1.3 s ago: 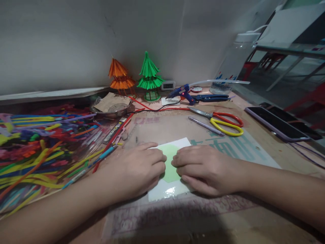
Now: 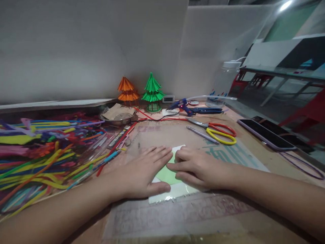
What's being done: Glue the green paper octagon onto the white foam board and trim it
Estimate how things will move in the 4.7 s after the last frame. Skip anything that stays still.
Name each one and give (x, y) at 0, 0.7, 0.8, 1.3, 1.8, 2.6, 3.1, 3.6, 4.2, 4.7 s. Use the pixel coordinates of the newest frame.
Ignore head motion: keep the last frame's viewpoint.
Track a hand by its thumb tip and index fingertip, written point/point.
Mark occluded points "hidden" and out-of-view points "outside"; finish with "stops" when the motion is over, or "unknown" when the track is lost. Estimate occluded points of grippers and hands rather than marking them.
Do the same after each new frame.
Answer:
left hand: (170, 192)/(174, 156) (167, 180)/(167, 173) (166, 177)/(164, 175) (166, 173)/(168, 162) (166, 175)/(171, 163) (169, 177)/(170, 160) (165, 175)/(162, 176) (166, 174)/(162, 175) (165, 174)/(163, 173) (171, 197)/(172, 158)
right hand: (177, 174)/(170, 173) (177, 170)/(176, 175) (177, 167)/(177, 173) (178, 158)/(171, 159) (176, 163)/(172, 162) (176, 160)/(173, 163) (177, 162)/(172, 163) (177, 171)/(170, 171) (178, 165)/(187, 173) (179, 150)/(181, 158)

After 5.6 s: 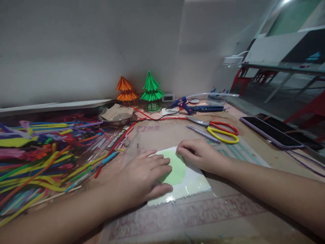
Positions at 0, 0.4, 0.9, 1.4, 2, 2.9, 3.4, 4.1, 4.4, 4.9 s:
white foam board with green paper octagon: (174, 173) (172, 173) (168, 165) (169, 164) (170, 164) (164, 157) stops
blue hot glue gun: (181, 103) (181, 103) (181, 103) (181, 103) (181, 104) (208, 107) (205, 110) (203, 110) (204, 111) (189, 94)
left hand: (173, 190)/(171, 173) (168, 174)/(169, 173) (161, 166)/(158, 167) (163, 162)/(163, 165) (162, 165)/(162, 167) (158, 115)/(163, 117) (167, 116)/(170, 118) unknown
right hand: (178, 150)/(178, 156) (178, 150)/(176, 155) (179, 150)/(175, 149) (194, 117)/(189, 112) (181, 112)/(184, 109) (195, 114)/(191, 120) (193, 116)/(192, 123) (192, 118)/(193, 125) (192, 117)/(193, 126) (185, 104)/(188, 106)

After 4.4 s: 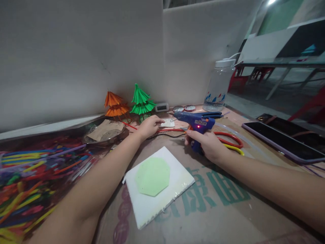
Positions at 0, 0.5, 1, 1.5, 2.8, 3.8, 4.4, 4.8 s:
blue hot glue gun: (197, 123) (180, 103) (173, 112) stops
left hand: (161, 124)/(164, 123) (163, 129)/(162, 124) (162, 129)/(161, 124) (163, 125)/(166, 123) (173, 130)/(171, 125) (158, 123)/(158, 124) unknown
right hand: (185, 131)/(187, 141) (178, 114)/(182, 115) (173, 118)/(176, 116) (177, 118)/(179, 115) stops

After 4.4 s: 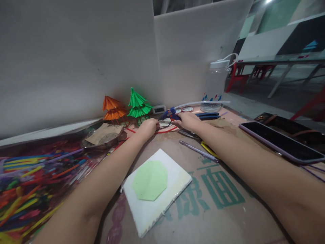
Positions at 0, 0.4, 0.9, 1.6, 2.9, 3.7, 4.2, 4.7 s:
right hand: (173, 122)/(176, 118) (173, 122)/(176, 118) (172, 122)/(176, 118) (173, 122)/(176, 118) (173, 122)/(176, 118) (174, 123)/(177, 119) (182, 123)/(186, 124) (219, 152)/(213, 146)

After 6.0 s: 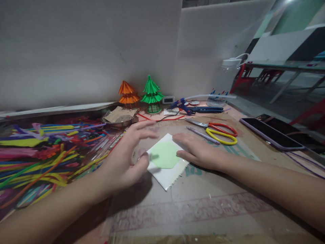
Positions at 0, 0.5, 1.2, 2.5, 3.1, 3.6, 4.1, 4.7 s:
white foam board with green paper octagon: (167, 159) (168, 159) (168, 159) (169, 159) (169, 153) (171, 152) (170, 159) (180, 146)
left hand: (147, 152)/(157, 142) (145, 140)/(155, 136) (165, 195)/(161, 149) (160, 171)/(158, 146) (163, 164)/(156, 129) (170, 156)/(163, 141) (167, 157)/(163, 142) (158, 145)/(156, 131)
right hand: (176, 153)/(171, 140) (177, 152)/(171, 139) (187, 161)/(197, 178) (190, 163)/(204, 174) (191, 131)/(190, 119) (171, 162)/(168, 153) (178, 144)/(174, 138) (189, 131)/(184, 128)

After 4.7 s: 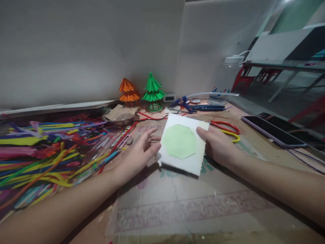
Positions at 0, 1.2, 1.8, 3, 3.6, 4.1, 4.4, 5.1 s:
white foam board with green paper octagon: (183, 144) (180, 167) stops
left hand: (162, 143)/(158, 129) (171, 172)/(174, 168) (171, 173)/(174, 168) (170, 172)/(172, 166) (171, 172)/(172, 168) (170, 172)/(173, 166) (169, 171)/(174, 166) (169, 169)/(173, 168)
right hand: (193, 129)/(187, 126) (182, 160)/(183, 164) (182, 161)/(182, 164) (181, 160)/(181, 164) (182, 159)/(182, 164) (182, 159)/(182, 163) (190, 155)/(183, 151) (258, 132)/(265, 123)

